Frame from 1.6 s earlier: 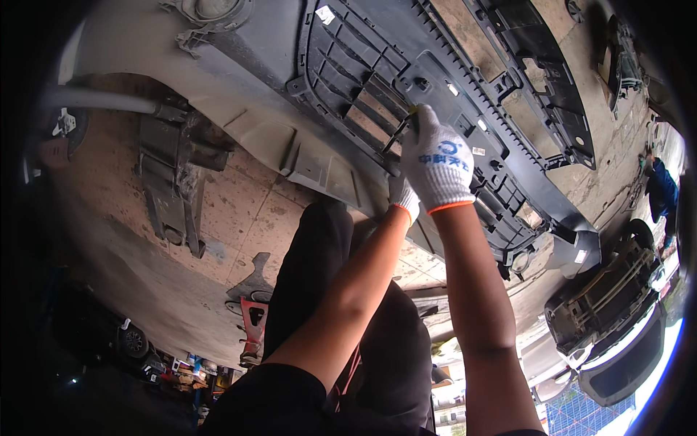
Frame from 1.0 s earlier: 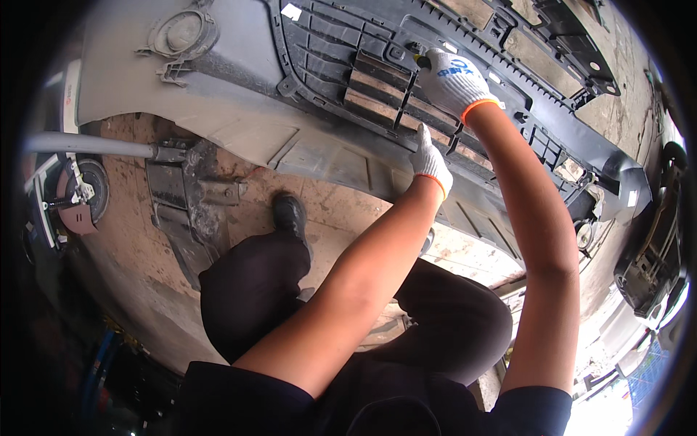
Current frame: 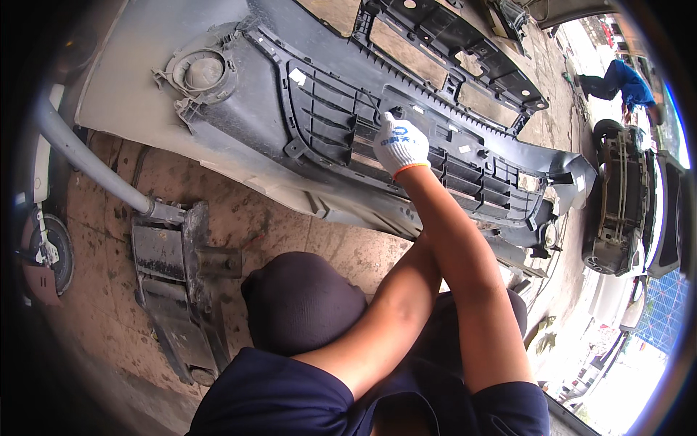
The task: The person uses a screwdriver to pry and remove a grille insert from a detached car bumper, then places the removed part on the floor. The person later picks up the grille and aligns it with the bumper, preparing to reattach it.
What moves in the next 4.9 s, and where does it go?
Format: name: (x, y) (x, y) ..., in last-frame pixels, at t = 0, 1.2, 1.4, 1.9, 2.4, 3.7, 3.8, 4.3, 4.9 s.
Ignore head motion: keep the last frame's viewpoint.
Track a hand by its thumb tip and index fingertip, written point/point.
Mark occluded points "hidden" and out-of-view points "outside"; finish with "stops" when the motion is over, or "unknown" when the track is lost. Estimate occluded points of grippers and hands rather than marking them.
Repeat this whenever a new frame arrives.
green and yellow screwdriver: (379, 117) (399, 111) (397, 110) (399, 108) (399, 109) (397, 103) stops
right hand: (385, 128)/(388, 127) (400, 117)/(401, 116) (400, 116)/(401, 115) (404, 115)/(405, 113) (404, 114)/(406, 110) (401, 108)/(403, 109) stops

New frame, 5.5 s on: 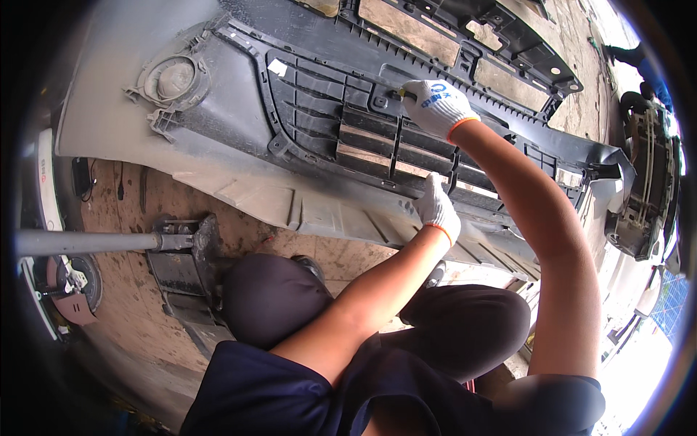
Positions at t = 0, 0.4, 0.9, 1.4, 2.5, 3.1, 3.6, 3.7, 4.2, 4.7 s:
green and yellow screwdriver: (401, 93) (405, 87) (410, 82) (399, 54) (396, 41) (383, 67) (396, 61) stops
black slatted grille insert: (423, 144) (427, 150) (433, 148) (430, 150) (415, 136) (414, 134) (418, 129) (420, 129) (432, 132) (453, 137)
gray car bumper: (433, 104) (437, 108) (442, 106) (439, 105) (421, 100) (418, 102) (422, 92) (427, 97) (431, 90) (452, 98)
left hand: (430, 170)/(426, 195) (434, 176)/(422, 205) (435, 175)/(423, 206) (434, 175)/(425, 206) (431, 159)/(440, 170) (417, 161)/(425, 163) (418, 153)/(412, 169) (418, 152)/(414, 167) (405, 139)/(412, 150) (433, 232)/(423, 201)
right hand: (407, 97)/(409, 99) (410, 90)/(412, 97) (417, 89)/(419, 82) (405, 52)/(411, 48) outside/(407, 3) (382, 40)/(383, 44) (458, 118)/(465, 101) (500, 181)/(497, 207) (534, 195)/(523, 185) (529, 195)/(526, 187)

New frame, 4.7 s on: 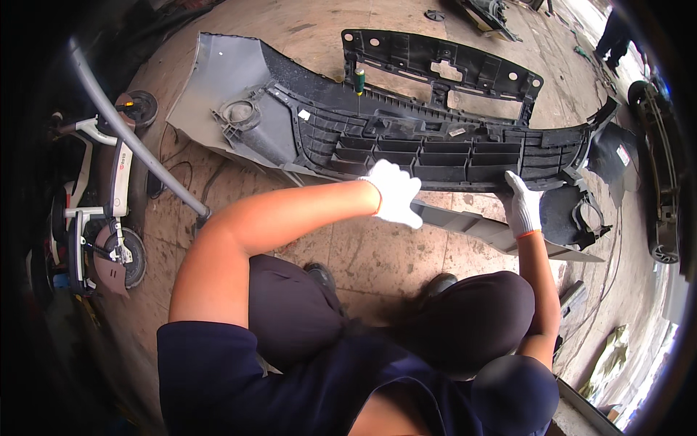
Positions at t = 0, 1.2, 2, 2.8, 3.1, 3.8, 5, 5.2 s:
green and yellow screwdriver: (359, 93) (359, 93) (359, 93) (272, 65) (532, 246) hidden hidden hidden
black slatted grille insert: (438, 154) (433, 141) (403, 159) (423, 165) stops
gray car bumper: (432, 124) (412, 119) (424, 133) stops
left hand: (412, 213)/(402, 190) (416, 211)/(418, 204) (419, 216)/(439, 197) (377, 213)/(375, 182) (334, 188)/(328, 182) (394, 183)/(387, 190) (631, 288)/(623, 292) (645, 262)/(643, 268)
right hand: (506, 174)/(503, 170) (520, 128)/(514, 129) (463, 168)/(471, 178) (276, 89)/(283, 81) (476, 253)/(501, 267) unknown

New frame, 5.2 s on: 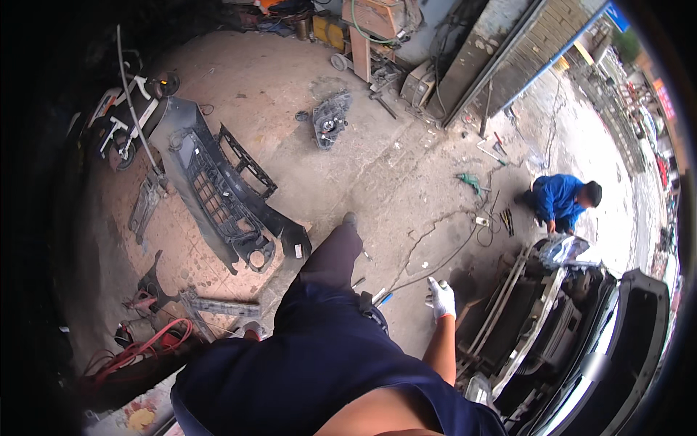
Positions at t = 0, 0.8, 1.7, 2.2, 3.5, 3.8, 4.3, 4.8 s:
green and yellow screwdriver: (435, 287) hidden (214, 58) (214, 49) (245, 18) (238, 19) (265, 18) (257, 16)
left hand: (260, 325)/(260, 328) (287, 158)/(288, 162) (214, 148)/(218, 149) (291, 96)/(296, 94) (322, 49)/(321, 50) (265, 65)/(265, 69) (269, 67)/(272, 70) (231, 92)/(232, 94)
right hand: (429, 280)/(431, 288) (435, 179)/(438, 178) (220, 64)/(224, 62) (224, 55)/(224, 53) (253, 14)/(251, 18) (244, 26)/(245, 26) (271, 23)/(271, 22) (262, 22)/(265, 22)

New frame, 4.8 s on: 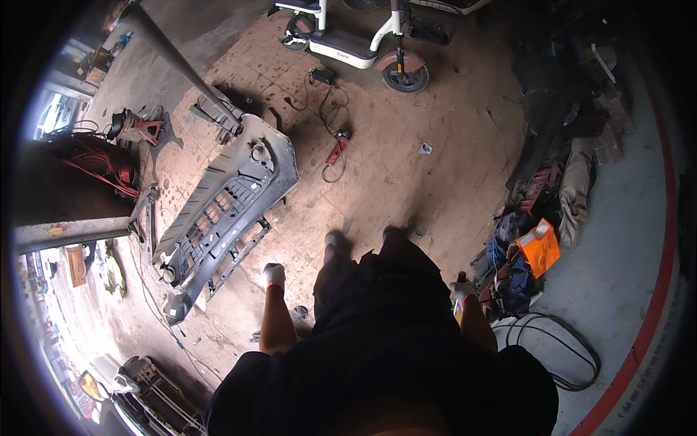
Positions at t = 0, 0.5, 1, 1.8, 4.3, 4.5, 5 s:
green and yellow screwdriver: (462, 280) (455, 247) (478, 219) (456, 116) hidden (202, 11) (169, 22)
left hand: (277, 266)/(278, 265) (287, 287)/(286, 289) (303, 267)/(307, 274) (297, 152)/(299, 160) (169, 80)/(170, 77) (124, 78)/(126, 78) (131, 89)/(132, 88)
right hand: (451, 283)/(454, 284) (442, 252)/(447, 253) (471, 226)/(475, 229) (454, 124)/(456, 122) (222, 3)/(222, 0) (202, 15)/(201, 13) (169, 25)/(170, 23)

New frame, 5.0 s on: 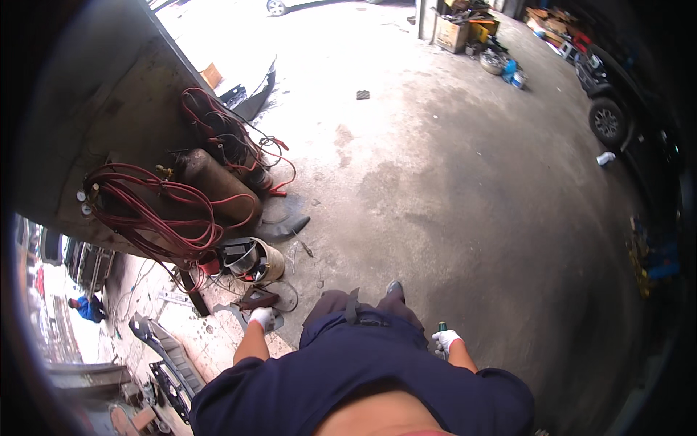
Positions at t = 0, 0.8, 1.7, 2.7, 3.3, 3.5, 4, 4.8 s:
green and yellow screwdriver: (443, 331) (454, 231) (431, 124) (410, 151) (328, 224) (273, 306) (291, 246) (193, 314)
left hand: (271, 314)/(272, 316) (286, 205)/(287, 209) (363, 243)/(368, 248) (456, 287)/(461, 282) (396, 351)/(399, 348) (443, 341)/(445, 340) (361, 382)/(362, 379) (265, 434)/(267, 433)
right hand: (433, 336)/(435, 338) (445, 234)/(448, 235) (426, 130)/(430, 129) (416, 157)/(419, 154) (338, 232)/(339, 221) (280, 314)/(279, 307) (304, 256)/(306, 251) (197, 319)/(196, 320)

